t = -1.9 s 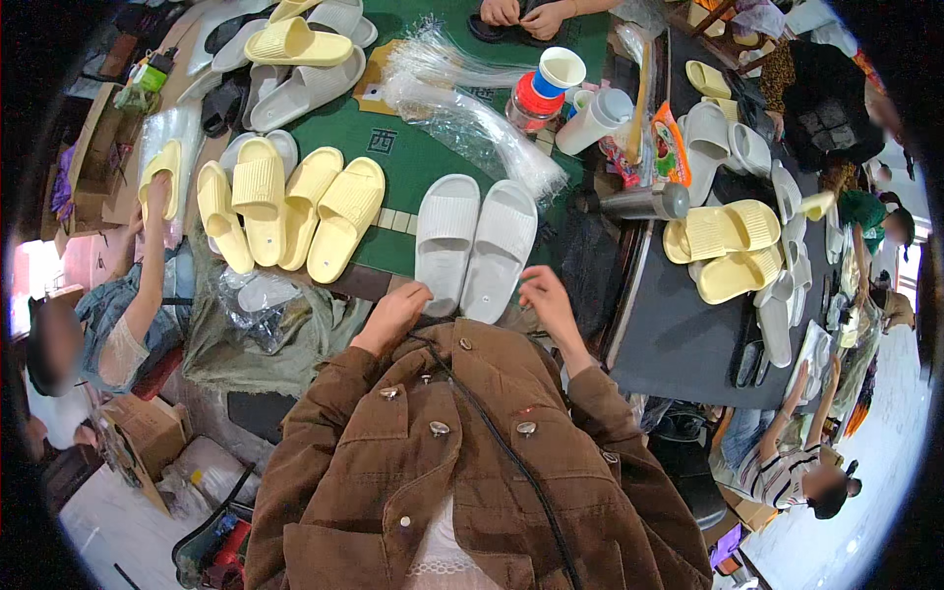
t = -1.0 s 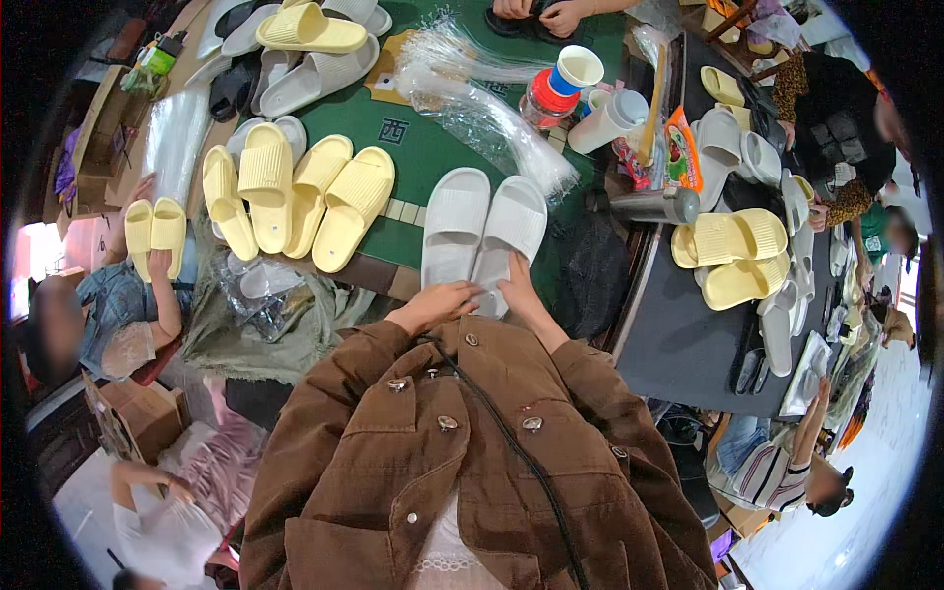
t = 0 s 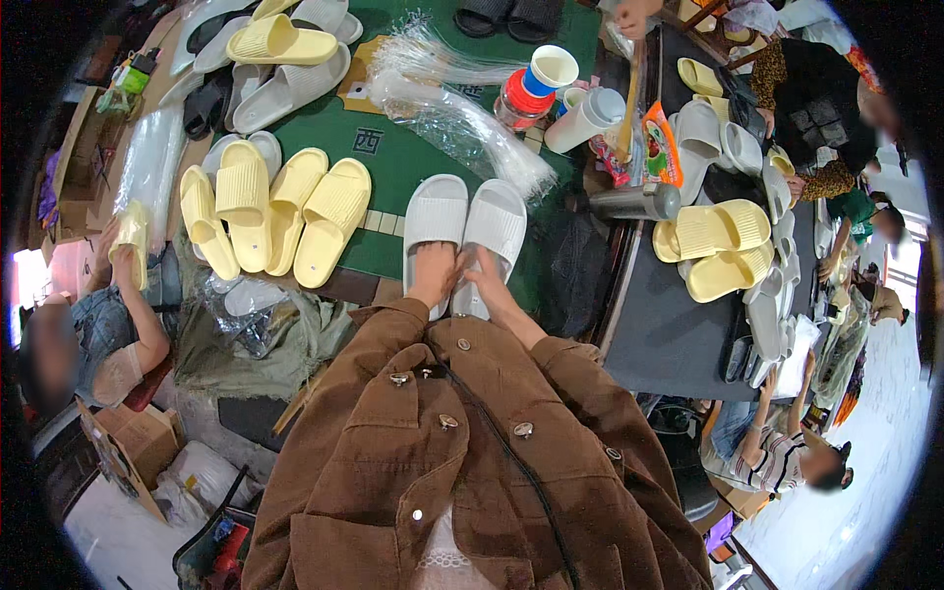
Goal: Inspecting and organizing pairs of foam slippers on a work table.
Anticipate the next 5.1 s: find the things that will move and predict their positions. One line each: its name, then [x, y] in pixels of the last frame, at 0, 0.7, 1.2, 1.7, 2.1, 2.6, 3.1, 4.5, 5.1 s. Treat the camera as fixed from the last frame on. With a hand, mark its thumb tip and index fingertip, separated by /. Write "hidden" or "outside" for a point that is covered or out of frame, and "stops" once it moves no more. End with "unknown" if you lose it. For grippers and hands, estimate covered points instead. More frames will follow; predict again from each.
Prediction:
light gray foam slipper: [435, 233] [439, 235] [433, 238] [441, 242] [440, 245] [445, 237] [450, 239] [470, 235] [449, 233]
light gray foam slipper: [493, 239] [496, 251] [492, 257] [499, 270] [496, 271] [482, 274] [496, 282] [514, 270] [514, 270]
thin clear plastic tie: [462, 265] [498, 213] [489, 224] [486, 205] [488, 197] [465, 246] [478, 248] [488, 271] hidden
left hand: [467, 258]/[449, 255] [473, 264]/[466, 235] [465, 267]/[464, 234] [467, 279]/[475, 247] [465, 276]/[472, 247] [430, 277]/[436, 260] [474, 257]/[485, 243] [485, 273]/[488, 265] [441, 283]/[443, 265]
right hand: [466, 271]/[474, 245] [512, 212]/[511, 214] [497, 226]/[496, 232] [499, 207]/[496, 208] [500, 205]/[500, 203] [496, 234]/[495, 230] [490, 257]/[485, 254] [481, 282]/[474, 260] [686, 238]/[693, 244]

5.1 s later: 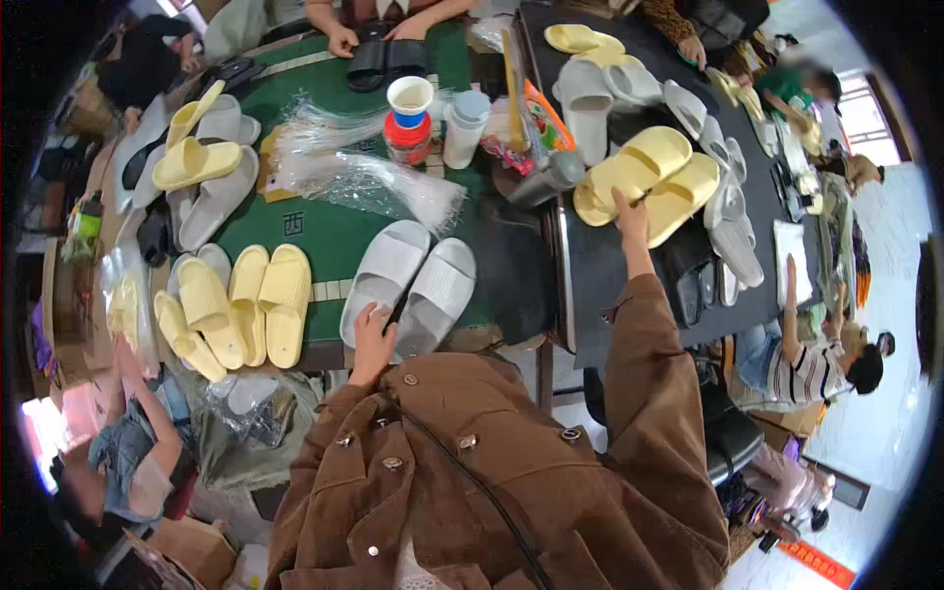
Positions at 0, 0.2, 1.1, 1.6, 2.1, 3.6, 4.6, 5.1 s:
light gray foam slipper: [383, 280] [383, 279] [250, 304] [207, 317] stops
light gray foam slipper: [437, 295] [435, 294] [297, 289] [248, 298] stops
yellow foam slipper: [642, 165] [642, 163] [600, 254] [510, 242] [399, 249] [381, 273] [373, 288] [367, 292]
yellow foam slipper: [600, 201] [604, 201] [560, 301] [497, 301] [421, 314] [413, 309] [415, 297] [390, 303]
thin clear plastic tie: hidden hidden hidden hidden hidden hidden [549, 264] [403, 336]
left hand: [394, 326]/[391, 310] [404, 334]/[405, 308] [286, 306]/[287, 307] [239, 316]/[235, 311] [398, 292]/[346, 247] [356, 310]/[353, 284] [405, 321]/[401, 309] [401, 313]/[413, 301]
right hand: [613, 194]/[626, 197] [611, 188]/[624, 195] [557, 316]/[584, 293] [495, 316]/[522, 285] [426, 319]/[442, 275] [471, 263]/[460, 248] [546, 262]/[536, 262] [412, 349]/[414, 360]

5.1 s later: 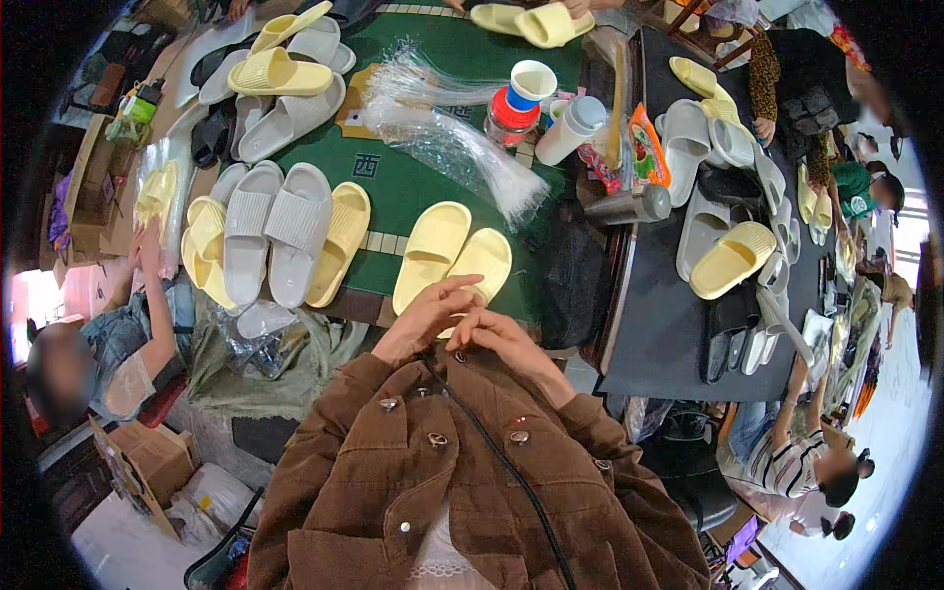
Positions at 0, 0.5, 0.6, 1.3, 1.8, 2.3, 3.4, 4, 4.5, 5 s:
thin clear plastic tie: [462, 313] [447, 316] [439, 302] hidden hidden [454, 276] [474, 234] [464, 257] [472, 273] [468, 268]
left hand: [464, 289]/[477, 280] [372, 259]/[364, 253] [389, 278]/[386, 274] [448, 293]/[434, 259] [451, 280]/[445, 264] [455, 272]/[445, 262] [453, 283]/[450, 265] [457, 269]/[465, 255] [456, 279]/[457, 273] [462, 282]/[462, 275]
right hand: [471, 330]/[468, 340] [493, 308]/[484, 312] [489, 304]/[482, 303] [457, 315]/[461, 280] [452, 298]/[453, 273] [465, 298]/[460, 278] [483, 232]/[481, 231] [470, 270]/[467, 265] [496, 274]/[488, 270] [482, 277]/[479, 266]

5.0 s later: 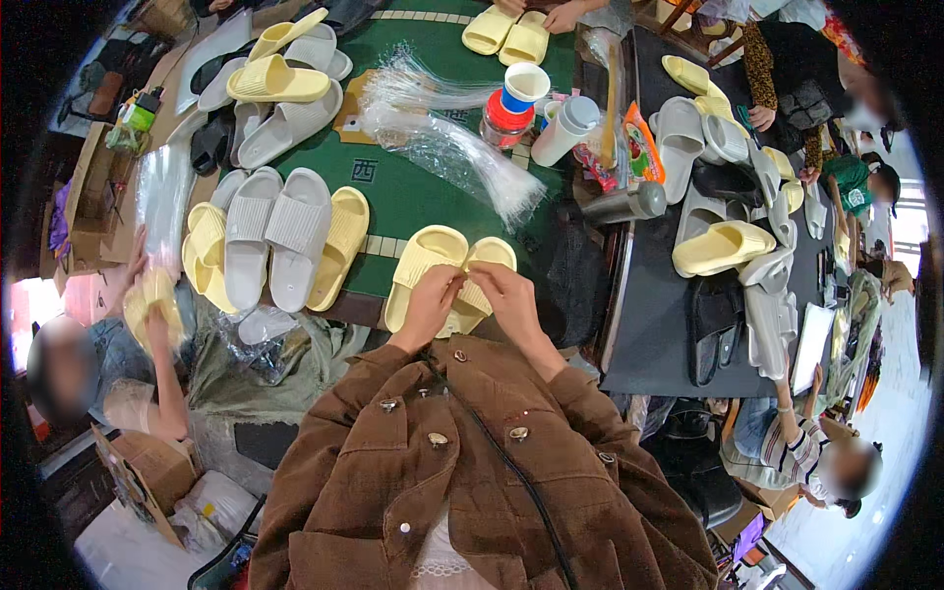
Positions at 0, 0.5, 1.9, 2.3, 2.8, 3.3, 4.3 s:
yellow foam slipper: [422, 270] [432, 264] [426, 265] [396, 268] [357, 248] [236, 218] [238, 235]
yellow foam slipper: [476, 282] [486, 273] [478, 281] [447, 272] [406, 254] [291, 197] [271, 210]
black foam slipper: [708, 327] [708, 327] [702, 327] [682, 339] [639, 362] [524, 298] [440, 245]
black foam slipper: [727, 333] [727, 333] [717, 318] [699, 324] [658, 345] [550, 253] [493, 256]
left hand: [461, 282]/[461, 276] [466, 283]/[467, 274] [447, 305]/[455, 284] [426, 295]/[429, 280] [383, 268]/[386, 262] [280, 228]/[273, 219] [395, 240]/[392, 212]
right hand: [480, 277]/[477, 266] [489, 272]/[477, 263] [714, 324]/[711, 323] [703, 343]/[703, 344] [670, 367]/[669, 365] [571, 284]/[560, 267] [517, 242]/[528, 212]

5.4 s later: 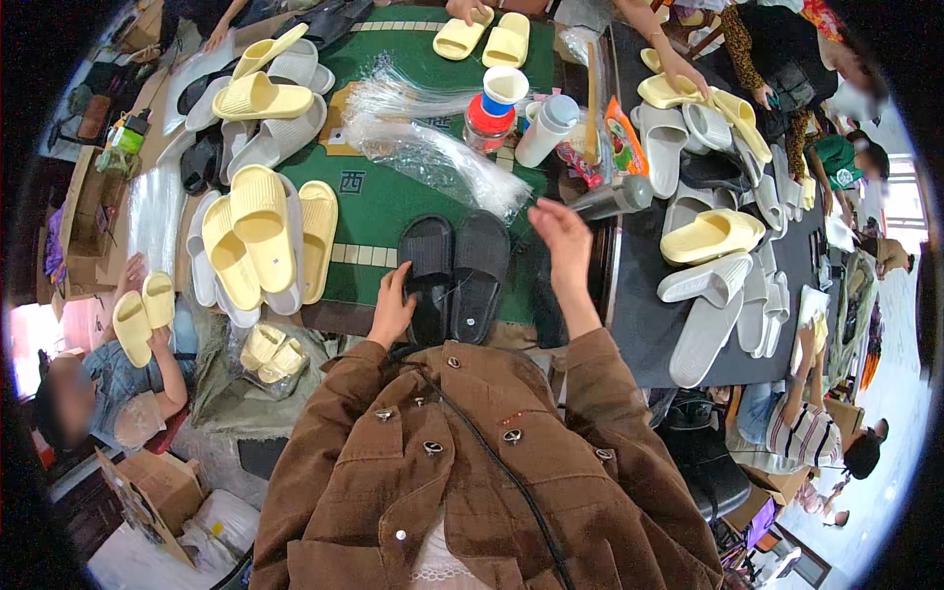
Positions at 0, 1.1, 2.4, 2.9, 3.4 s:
thin clear plastic tie: hidden [505, 203] [477, 306] [450, 307] hidden
left hand: [411, 296]/[407, 263] [456, 284]/[472, 250] [415, 317]/[416, 313] [438, 316]/[435, 299] [460, 299]/[441, 278]
right hand: [547, 216]/[543, 205] [511, 204]/[505, 204] [527, 282]/[524, 274] [474, 310]/[471, 292] [463, 302]/[471, 276]

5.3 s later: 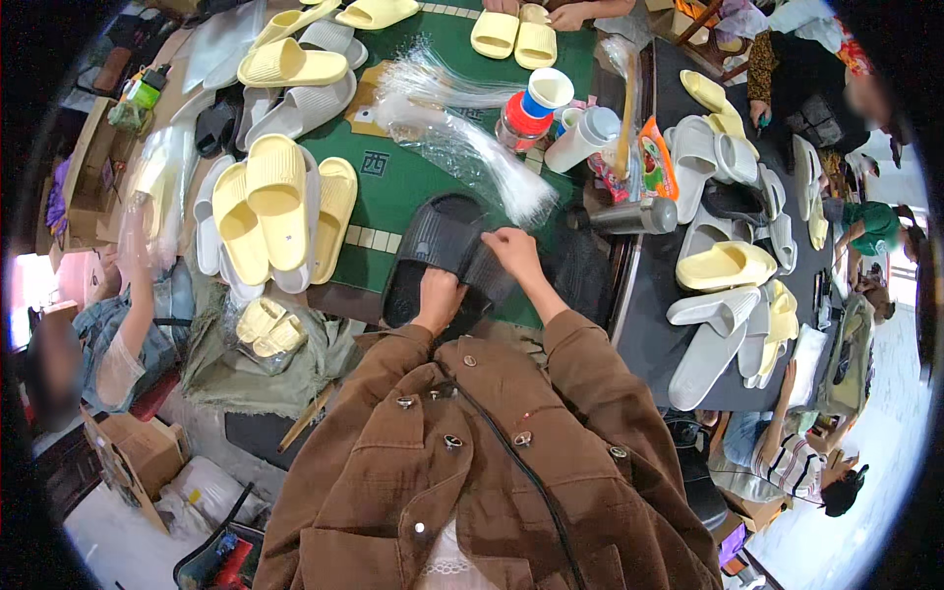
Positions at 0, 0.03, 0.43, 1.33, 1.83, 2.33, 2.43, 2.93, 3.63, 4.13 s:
black foam slipper: [432, 254] [432, 254] [431, 254] [432, 258] [444, 260] [437, 255] [436, 256] [434, 257] [442, 259] [461, 256]
black foam slipper: [485, 277] [485, 277] [486, 277] [487, 280] [477, 297] [487, 292] [486, 292] [484, 294] [488, 287] [488, 287]
thin clear plastic tie: [476, 226] [476, 226] [483, 216] [468, 225] [463, 267] [474, 252] [473, 256] [472, 257] [470, 252] [508, 245]
left hand: [461, 286]/[454, 276] [461, 286]/[455, 275] [463, 286]/[456, 273] [458, 292]/[454, 279] [439, 284]/[437, 274] [469, 258]/[470, 250] [468, 260]/[467, 255] [465, 261]/[464, 258] [470, 265]/[469, 260] [476, 271]/[482, 265]
right hand: [487, 235]/[495, 244] [487, 234]/[494, 243] [506, 221]/[499, 222] [486, 228]/[486, 224] [485, 251]/[487, 250] [482, 257]/[484, 253] [481, 260]/[483, 258] [482, 262]/[480, 258] [478, 266]/[470, 249] [619, 288]/[608, 285]

